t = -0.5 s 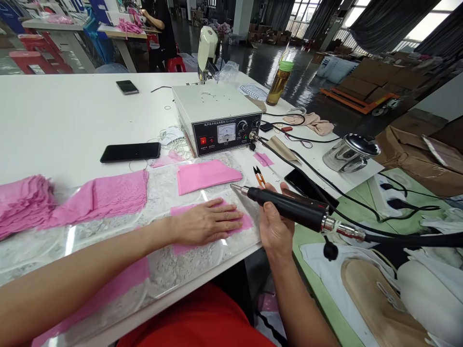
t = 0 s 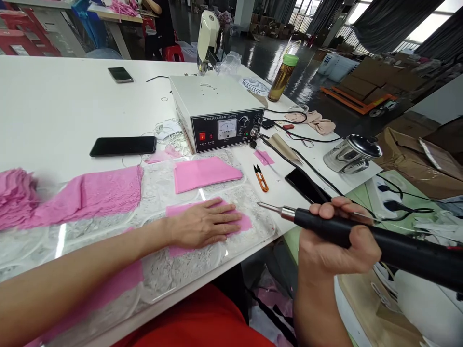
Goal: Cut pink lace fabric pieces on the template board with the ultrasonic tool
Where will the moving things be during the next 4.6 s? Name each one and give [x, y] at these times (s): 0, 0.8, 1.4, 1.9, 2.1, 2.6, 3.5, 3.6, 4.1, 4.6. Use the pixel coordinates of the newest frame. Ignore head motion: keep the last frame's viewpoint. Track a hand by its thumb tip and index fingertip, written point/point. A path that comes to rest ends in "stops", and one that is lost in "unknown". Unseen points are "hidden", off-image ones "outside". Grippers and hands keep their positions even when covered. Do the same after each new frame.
black ultrasonic cutting tool with metal tip: [376, 245] [361, 243] [354, 240] [299, 245] [276, 247] [246, 255] [232, 264] [229, 268] [209, 271] [204, 275]
right hand: [353, 226]/[345, 211] [332, 230]/[324, 223] [326, 231]/[320, 224] unknown

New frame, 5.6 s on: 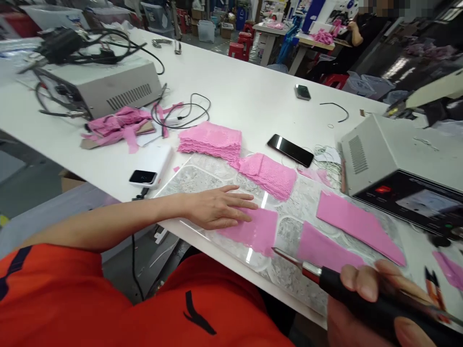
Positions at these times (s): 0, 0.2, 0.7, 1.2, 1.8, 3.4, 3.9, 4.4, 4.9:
black ultrasonic cutting tool with metal tip: [391, 316] [356, 288] [290, 254] [272, 249] [254, 238] [376, 314] [336, 287] [303, 265] [240, 235]
left hand: [236, 225]/[251, 226] [210, 215]/[225, 218] [191, 215]/[212, 217] [179, 227]/[197, 228] [177, 228]/[194, 227] [175, 223]/[195, 224] [176, 229]/[192, 227] [177, 231]/[193, 229] [178, 232]/[191, 231]
right hand: [401, 318]/[393, 283] [379, 292]/[379, 268] [286, 250]/[290, 229] [258, 238]/[263, 221] [239, 228]/[244, 213] [358, 305]/[374, 287] unknown

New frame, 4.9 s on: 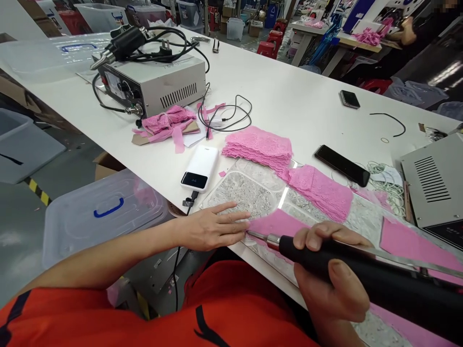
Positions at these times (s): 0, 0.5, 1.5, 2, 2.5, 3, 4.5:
black ultrasonic cutting tool with metal tip: [362, 275] [358, 272] outside outside outside outside [416, 243]
left hand: [231, 240]/[242, 240] [230, 240]/[241, 239] [294, 250]/[309, 246] [308, 261]/[324, 247] [309, 262]/[324, 248] [314, 265]/[324, 248] [262, 253]/[273, 235]
right hand: [332, 257]/[336, 240] [325, 254]/[332, 244] outside outside outside outside [359, 215]/[372, 213]

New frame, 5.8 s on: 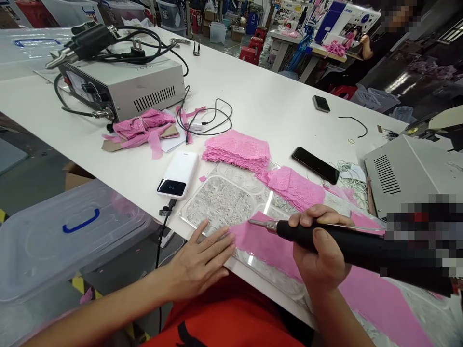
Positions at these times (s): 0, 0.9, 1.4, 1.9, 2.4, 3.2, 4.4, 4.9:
black ultrasonic cutting tool with metal tip: [351, 247] [333, 256] [322, 253] [392, 255] [372, 246] [342, 248] [418, 268] [402, 258]
left hand: [225, 266]/[236, 248] [222, 268]/[232, 250] [221, 267]/[233, 249] [226, 265]/[238, 250] [229, 262]/[240, 245] [227, 263]/[238, 246] [266, 256]/[271, 233] [266, 255]/[272, 234]
right hand: [313, 228]/[321, 225] [298, 236]/[304, 228] [288, 237]/[295, 230] [345, 231]/[358, 227] [331, 224]/[342, 220] [307, 231]/[316, 226] [364, 236]/[377, 234] [352, 231]/[360, 231]

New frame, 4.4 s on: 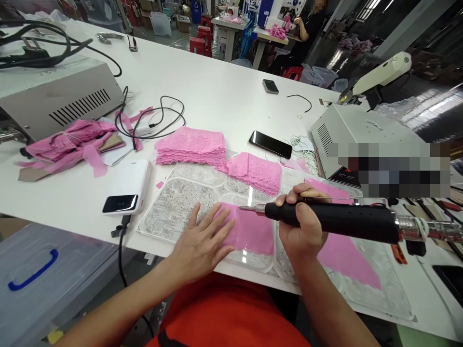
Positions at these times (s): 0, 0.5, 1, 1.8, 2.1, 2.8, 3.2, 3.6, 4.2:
black ultrasonic cutting tool with metal tip: [333, 219] [323, 214] [349, 221] [396, 230] [395, 235] [391, 233] [410, 249] [408, 250] outside
left hand: [233, 246]/[235, 222] [234, 245]/[236, 223] [234, 244]/[235, 224] [234, 248]/[240, 230] [242, 263]/[254, 252] [241, 266]/[251, 251] [242, 264]/[254, 252] [244, 265]/[255, 251] [287, 272]/[295, 260]
right hand: [297, 204]/[305, 200] [288, 202]/[295, 200] [313, 207]/[320, 203] [354, 213]/[359, 210] [351, 220]/[358, 215] [347, 218]/[354, 215] [363, 235]/[368, 225] [356, 235]/[361, 229] [433, 234]/[444, 228]

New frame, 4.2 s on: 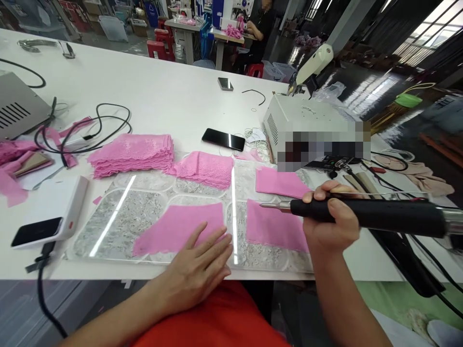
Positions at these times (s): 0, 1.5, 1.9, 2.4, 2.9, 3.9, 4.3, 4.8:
black ultrasonic cutting tool with metal tip: [365, 213] [381, 209] [371, 207] [335, 205] [331, 203] [341, 211] [339, 209] [345, 214]
left hand: [227, 264]/[236, 250] [268, 240]/[267, 218] [267, 241]/[265, 219] [268, 244]/[265, 220] [268, 243]/[265, 219] [257, 263]/[260, 243] [256, 263]/[260, 242] [253, 267]/[258, 249]
right hand: [329, 202]/[335, 195] [353, 193]/[357, 190] [343, 195]/[348, 189] [306, 193]/[313, 187] [302, 192]/[309, 190] [310, 204]/[313, 197] [307, 202]/[311, 198] [313, 213]/[314, 203]

